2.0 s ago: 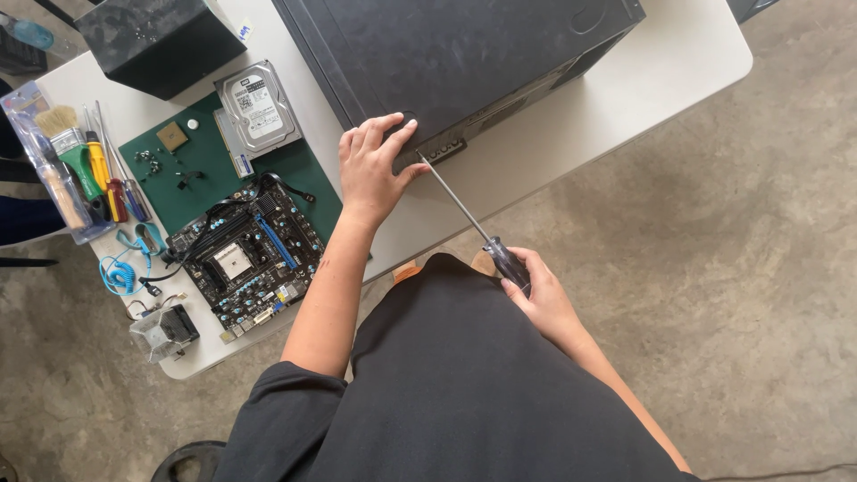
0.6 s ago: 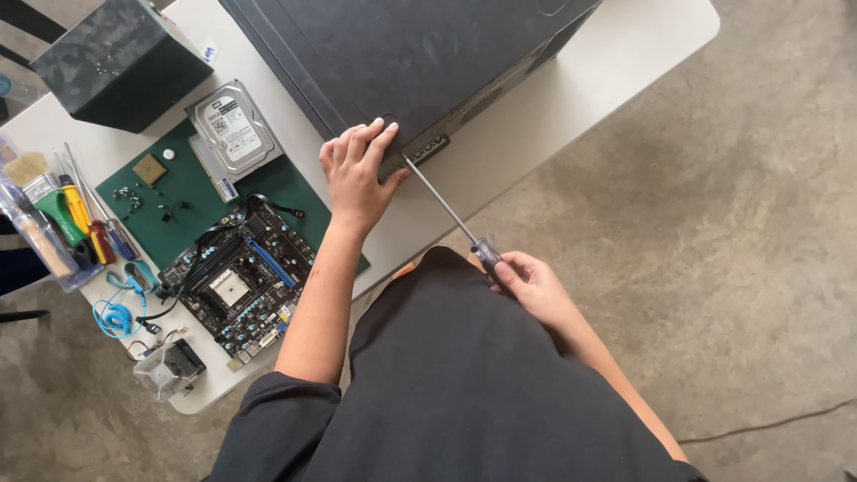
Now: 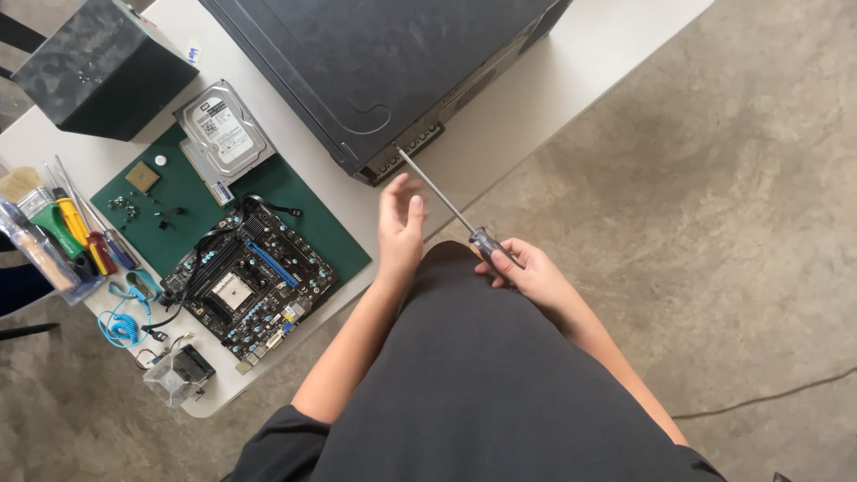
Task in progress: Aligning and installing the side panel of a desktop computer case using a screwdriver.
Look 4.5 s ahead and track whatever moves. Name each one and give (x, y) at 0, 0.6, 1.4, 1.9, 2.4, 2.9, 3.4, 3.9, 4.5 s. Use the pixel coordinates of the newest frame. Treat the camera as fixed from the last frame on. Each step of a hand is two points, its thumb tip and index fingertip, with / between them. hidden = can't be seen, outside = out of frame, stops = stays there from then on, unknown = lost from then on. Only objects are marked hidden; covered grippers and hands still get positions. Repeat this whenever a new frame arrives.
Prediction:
left hand: (414, 198)/(406, 173) (428, 171)/(430, 176) (431, 169)/(432, 174) (430, 178)/(440, 165) (435, 170)/(437, 174) (434, 171)/(441, 170) (435, 178)/(437, 170) (375, 147)/(373, 105) (375, 155)/(377, 106)
right hand: (492, 252)/(488, 257) (514, 294)/(533, 263) (520, 295)/(540, 268) (535, 271)/(522, 301) (520, 284)/(536, 264) (530, 276)/(523, 253) (502, 283)/(521, 271) (495, 273)/(501, 242) (484, 273)/(500, 261)

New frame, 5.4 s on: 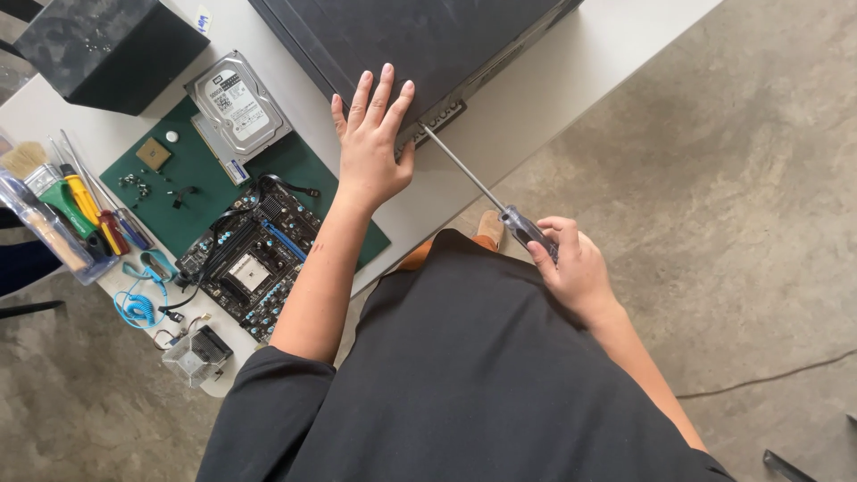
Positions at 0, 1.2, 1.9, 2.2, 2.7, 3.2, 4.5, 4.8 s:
long screwdriver with translucent dark handle: (505, 213) (506, 220) (498, 226) (499, 228) (500, 222) (513, 217) (558, 218) (560, 216)
left hand: (409, 144)/(412, 86) (427, 140)/(420, 97) (444, 141)/(435, 135) (433, 133)/(440, 133) (444, 129)/(433, 140) (436, 122)/(441, 135) (422, 124)/(425, 105) (420, 124)/(424, 106)
right hand: (533, 244)/(543, 227) (534, 222)/(515, 244) (515, 258)/(522, 233) (530, 276)/(536, 256) (552, 262)/(541, 249) (578, 235)/(543, 254) (564, 252)/(565, 232) (566, 249)/(567, 228)

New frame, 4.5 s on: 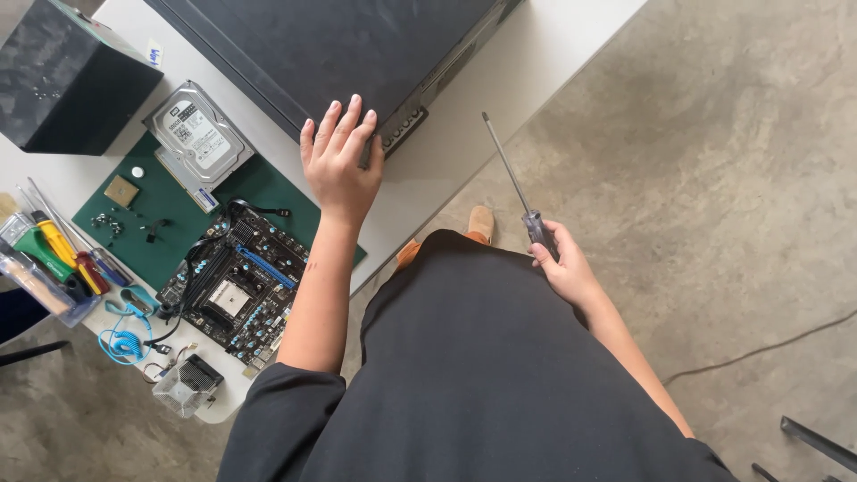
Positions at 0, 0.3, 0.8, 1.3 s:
long screwdriver with translucent dark handle: (528, 212) (528, 210) (535, 196) (376, 82)
right hand: (536, 245)/(536, 224) (537, 242)/(537, 220) (539, 228)/(544, 206) (408, 120)/(399, 76)

